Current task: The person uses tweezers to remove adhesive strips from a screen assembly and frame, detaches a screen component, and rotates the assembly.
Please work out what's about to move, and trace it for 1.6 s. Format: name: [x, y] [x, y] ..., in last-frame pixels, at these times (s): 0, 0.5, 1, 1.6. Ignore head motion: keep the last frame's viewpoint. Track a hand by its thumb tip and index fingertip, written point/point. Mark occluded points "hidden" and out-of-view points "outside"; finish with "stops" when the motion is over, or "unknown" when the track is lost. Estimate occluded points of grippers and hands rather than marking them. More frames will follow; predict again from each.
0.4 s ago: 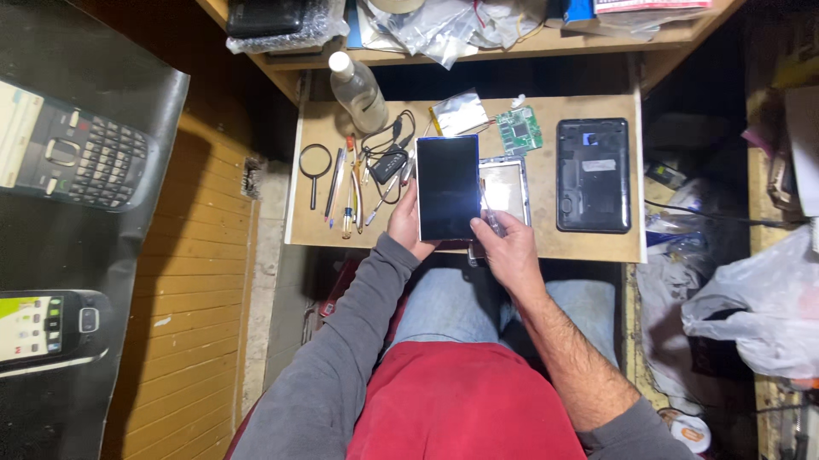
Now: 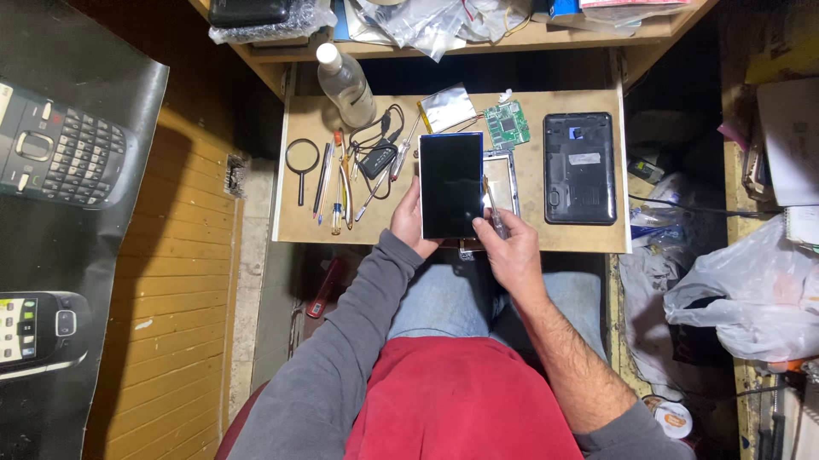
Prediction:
left hand: [421, 175]/[450, 171] [424, 179]/[451, 175] [424, 181]/[457, 177] [438, 188]/[470, 181]
right hand: [477, 222]/[483, 216] [478, 224]/[484, 219] [487, 216]/[495, 221] [452, 228]/[470, 202]

